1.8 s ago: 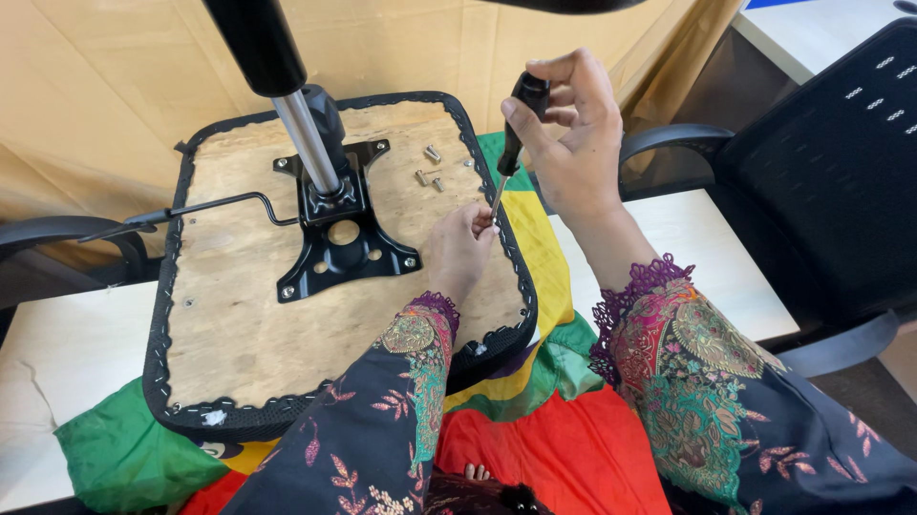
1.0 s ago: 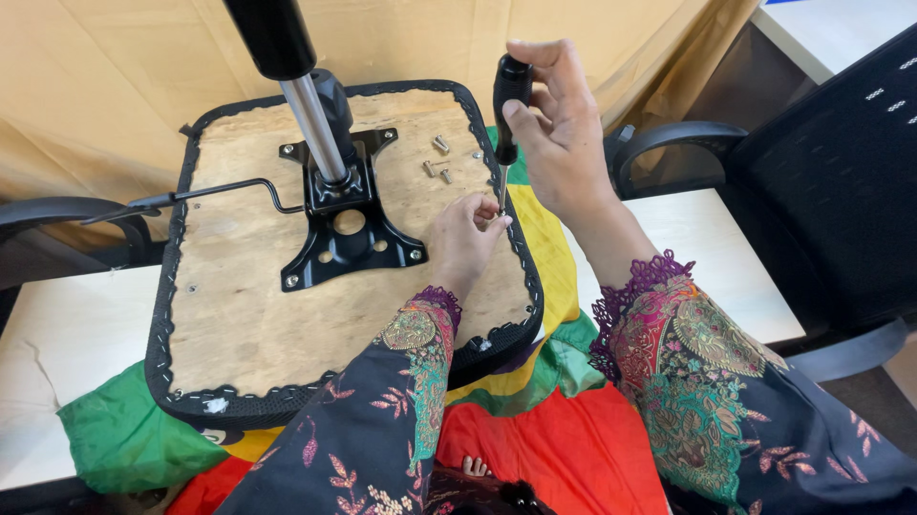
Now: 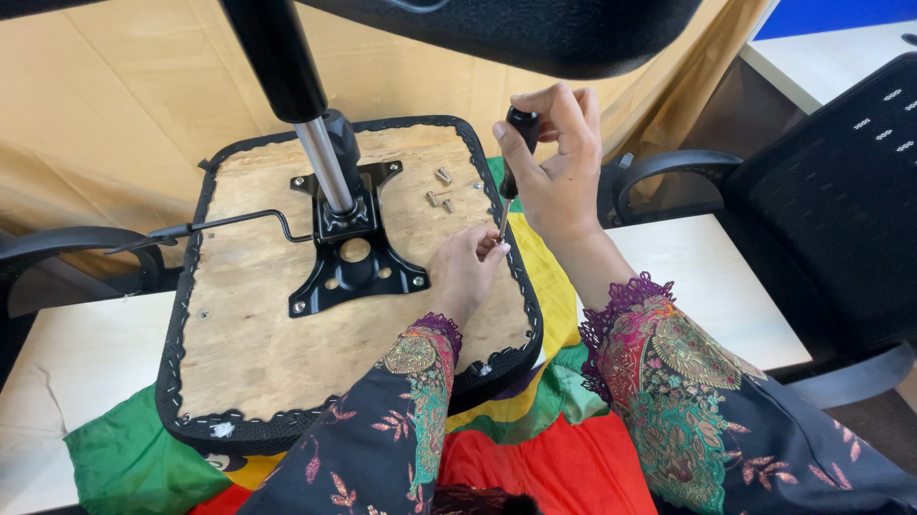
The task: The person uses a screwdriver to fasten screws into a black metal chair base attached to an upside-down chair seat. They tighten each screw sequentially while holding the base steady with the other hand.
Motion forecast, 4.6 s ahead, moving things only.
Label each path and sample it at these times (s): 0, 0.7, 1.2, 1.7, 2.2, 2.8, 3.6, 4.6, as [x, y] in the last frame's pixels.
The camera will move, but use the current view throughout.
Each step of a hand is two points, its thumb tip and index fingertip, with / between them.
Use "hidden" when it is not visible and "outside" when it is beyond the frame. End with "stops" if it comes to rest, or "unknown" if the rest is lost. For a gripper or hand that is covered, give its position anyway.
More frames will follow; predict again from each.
right hand: [500, 128]/[521, 111] [487, 132]/[511, 110] [478, 131]/[502, 118] [486, 138]/[490, 105] [502, 120]/[501, 106] [506, 122]/[505, 109] [491, 137]/[520, 115] [507, 117]/[514, 104]

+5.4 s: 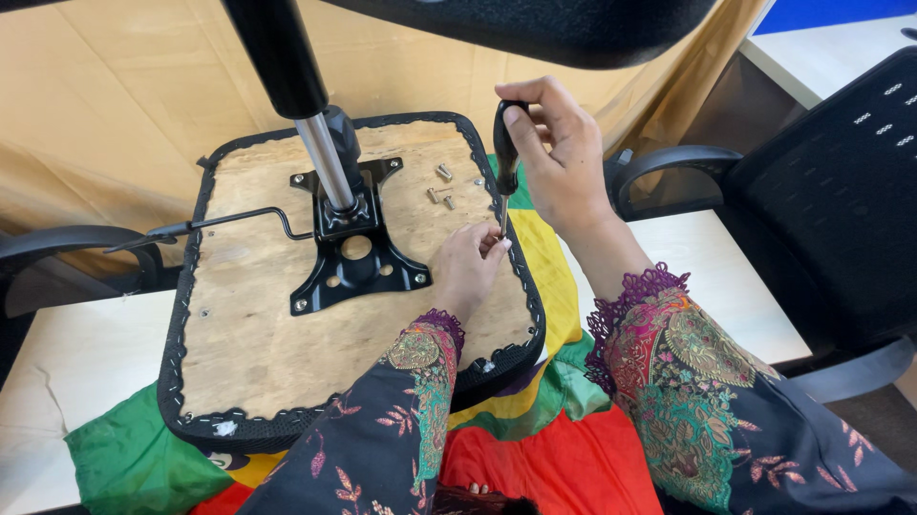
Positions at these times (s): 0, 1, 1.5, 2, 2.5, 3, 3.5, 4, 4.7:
right hand: [509, 111]/[503, 97] [509, 110]/[523, 105] [497, 128]/[492, 99] [518, 118]/[517, 98] [472, 134]/[493, 111] [497, 120]/[515, 107] [518, 106]/[517, 100] [512, 113]/[520, 103] [504, 110]/[504, 104]

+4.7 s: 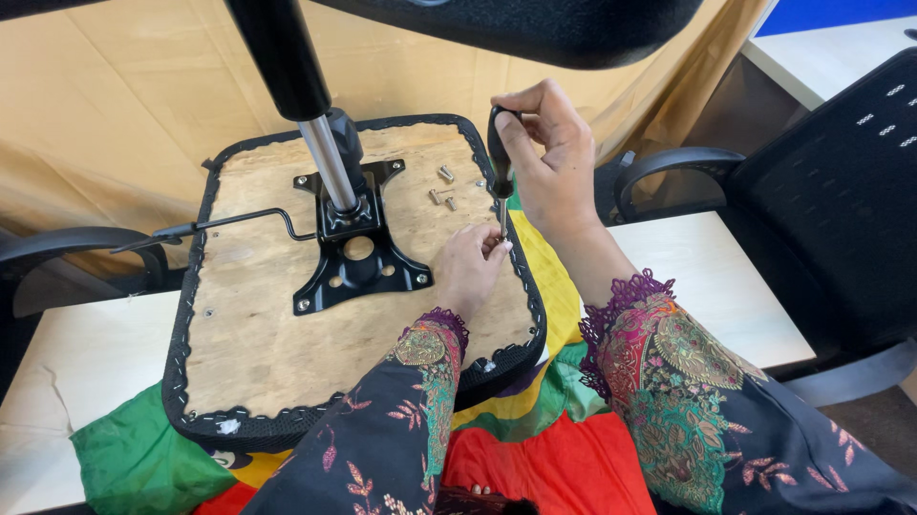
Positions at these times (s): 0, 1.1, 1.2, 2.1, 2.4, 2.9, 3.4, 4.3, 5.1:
right hand: [503, 113]/[503, 107] [510, 116]/[513, 109] [520, 113]/[512, 105] [497, 120]/[500, 115] [491, 117]/[506, 110] [486, 131]/[511, 119] [493, 119]/[507, 114] [496, 120]/[512, 116] [508, 116]/[509, 115]

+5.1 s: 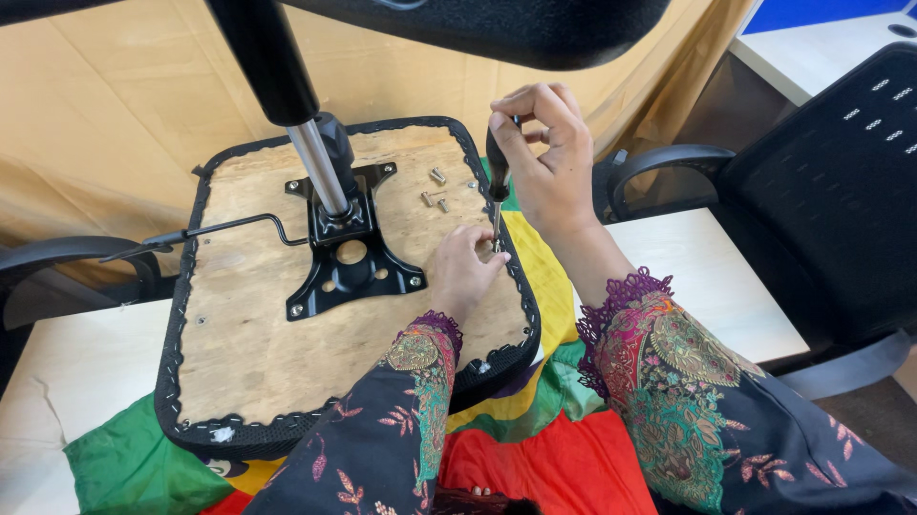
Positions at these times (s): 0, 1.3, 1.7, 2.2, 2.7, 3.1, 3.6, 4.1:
right hand: [497, 118]/[498, 116] [477, 133]/[489, 117] [477, 125]/[490, 118] [493, 118]/[490, 111] [492, 122]/[500, 119] [497, 122]/[513, 113] [496, 126]/[506, 114] [504, 127]/[506, 123]

